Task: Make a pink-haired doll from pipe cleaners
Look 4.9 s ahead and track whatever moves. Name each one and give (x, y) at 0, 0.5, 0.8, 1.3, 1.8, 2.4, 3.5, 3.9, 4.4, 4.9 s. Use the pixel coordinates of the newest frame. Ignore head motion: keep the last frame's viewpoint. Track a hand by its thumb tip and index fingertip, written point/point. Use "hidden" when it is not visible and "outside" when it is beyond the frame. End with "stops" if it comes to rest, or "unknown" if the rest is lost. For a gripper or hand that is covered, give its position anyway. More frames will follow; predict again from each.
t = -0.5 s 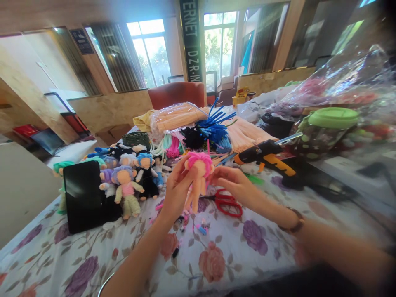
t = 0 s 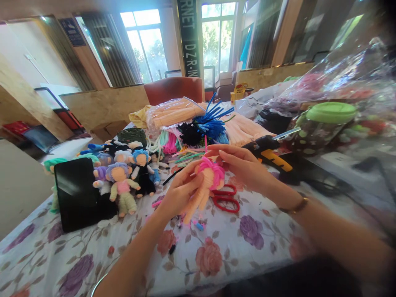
pink-haired pipe cleaner doll: (205, 185) (207, 189) (207, 188) (205, 187) (202, 192) (200, 195) (185, 187) (182, 187) (181, 183) (182, 180)
red-handled scissors: (222, 197) (222, 197) (222, 197) (222, 197) (222, 197) (222, 197) (219, 197) (222, 179) (224, 185) (227, 176)
left hand: (206, 175)/(209, 161) (215, 182)/(217, 169) (218, 181)/(216, 168) (215, 181)/(211, 168) (212, 186)/(212, 171) (213, 186)/(209, 176) (199, 179)/(193, 170) (195, 178)/(196, 160) (194, 175)/(194, 160) (196, 171)/(198, 159)
right hand: (219, 154)/(207, 149) (213, 165)/(210, 166) (214, 167)/(209, 166) (213, 166)/(207, 166) (211, 168)/(208, 166) (210, 173)/(205, 172) (222, 199)/(224, 197) (218, 178)/(231, 187) (217, 175)/(229, 199) (218, 181)/(229, 186)

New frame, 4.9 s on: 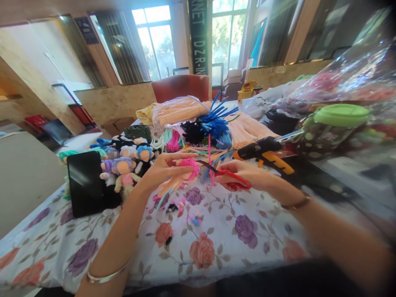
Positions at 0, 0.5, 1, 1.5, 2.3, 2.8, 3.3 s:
red-handled scissors: (224, 175) (223, 177) (220, 179) (219, 180) (218, 184) (217, 186) (217, 187)
left hand: (194, 169)/(197, 157) (196, 173)/(200, 159) (196, 175)/(201, 162) (196, 175)/(201, 163) (195, 178)/(201, 166) (194, 177)/(200, 169) unknown
right hand: (215, 179)/(226, 185) (213, 183)/(228, 189) (211, 183)/(228, 192) (210, 183)/(229, 194) (210, 187)/(225, 196) (212, 185)/(224, 200) (213, 187)/(218, 200)

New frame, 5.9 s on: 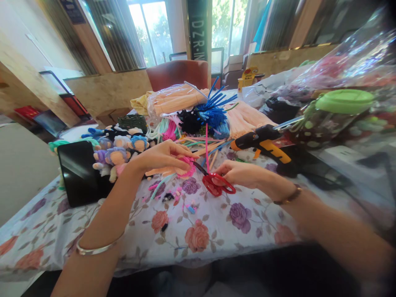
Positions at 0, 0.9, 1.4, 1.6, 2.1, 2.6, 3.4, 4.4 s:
pink-haired pipe cleaner doll: (175, 169) (165, 172) (193, 172) (198, 174) stops
red-handled scissors: (213, 179) (209, 170) (209, 171) (210, 172) (213, 169) (213, 170) (214, 169) (211, 167)
left hand: (190, 168)/(196, 160) (180, 162)/(180, 139) (194, 149)/(188, 142) (196, 154)/(184, 140) (104, 180)/(81, 178) (101, 194)/(85, 195) (107, 178)/(96, 182) (195, 153)/(196, 149)
right hand: (214, 187)/(221, 194) (205, 167)/(208, 180) (193, 175)/(197, 177) (194, 177)/(197, 179) (198, 172)/(199, 175) (199, 171)/(201, 173) (199, 170)/(203, 172) (196, 178)/(207, 170)

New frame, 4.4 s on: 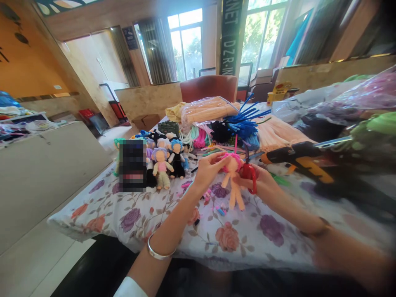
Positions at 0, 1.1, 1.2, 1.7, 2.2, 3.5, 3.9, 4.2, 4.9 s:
pink-haired pipe cleaner doll: (233, 176) (232, 182) stops
red-handled scissors: (248, 172) (242, 175) (242, 177) (256, 181) (257, 191) stops
black smartphone: (132, 165) (132, 165) (132, 165) (132, 165) (132, 165) (133, 166) (133, 174) (125, 175) (163, 171)
left hand: (232, 158)/(230, 155) (214, 153)/(214, 156) (214, 154)/(214, 156) (219, 156)/(214, 157) (229, 165)/(224, 162) (119, 164)/(128, 170) (117, 170)/(124, 169) (104, 179)/(114, 173) (170, 200)/(155, 165)
right hand: (232, 180)/(240, 175) (233, 180)/(240, 180) (233, 182)/(240, 183) (258, 181)/(268, 188) (251, 174)/(247, 171) (233, 178)/(235, 182) stops

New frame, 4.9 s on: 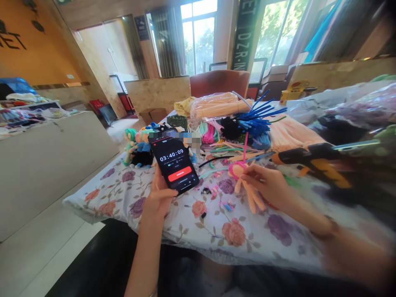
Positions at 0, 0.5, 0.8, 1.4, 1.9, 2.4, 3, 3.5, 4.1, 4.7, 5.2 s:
black smartphone: (174, 162) (177, 164) (177, 164) (177, 164) (176, 162) (179, 164) (209, 163) (210, 163) (206, 163) stops
left hand: (180, 190)/(166, 155) (184, 192)/(170, 155) (183, 192)/(170, 157) (174, 189)/(169, 157) (182, 189)/(169, 157) (189, 187)/(172, 157) (212, 193)/(201, 152) (209, 193)/(204, 153) (199, 188)/(195, 153) (200, 188)/(197, 152) (202, 183)/(195, 153)
right hand: (244, 175)/(244, 179) (243, 176)/(244, 180) (244, 175)/(243, 181) (244, 176)/(244, 181) (243, 176)/(243, 180) (243, 176)/(243, 180) (241, 193)/(236, 197) (238, 197)/(233, 201) (247, 203)/(239, 206) stops

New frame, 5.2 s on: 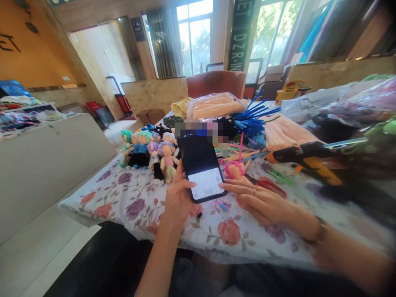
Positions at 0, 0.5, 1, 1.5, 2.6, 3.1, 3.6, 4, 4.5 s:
black smartphone: (201, 166) (201, 166) (211, 170) (221, 175) (224, 178) (223, 178) (215, 176) (209, 174) (149, 161)
left hand: (196, 183)/(189, 154) (198, 180)/(190, 156) (213, 181)/(199, 157) (218, 201)/(211, 162) (220, 204)/(215, 164) (219, 202)/(213, 163) (208, 195)/(204, 159) (193, 169)/(197, 160) (126, 157)/(138, 152)
right hand: (241, 202)/(232, 206) (240, 199)/(233, 203) (241, 193)/(236, 198) (246, 185)/(239, 186) (247, 184)/(243, 187) (246, 187)/(241, 190) (245, 195)/(241, 202) (247, 193)/(243, 201) (247, 191)/(245, 199)

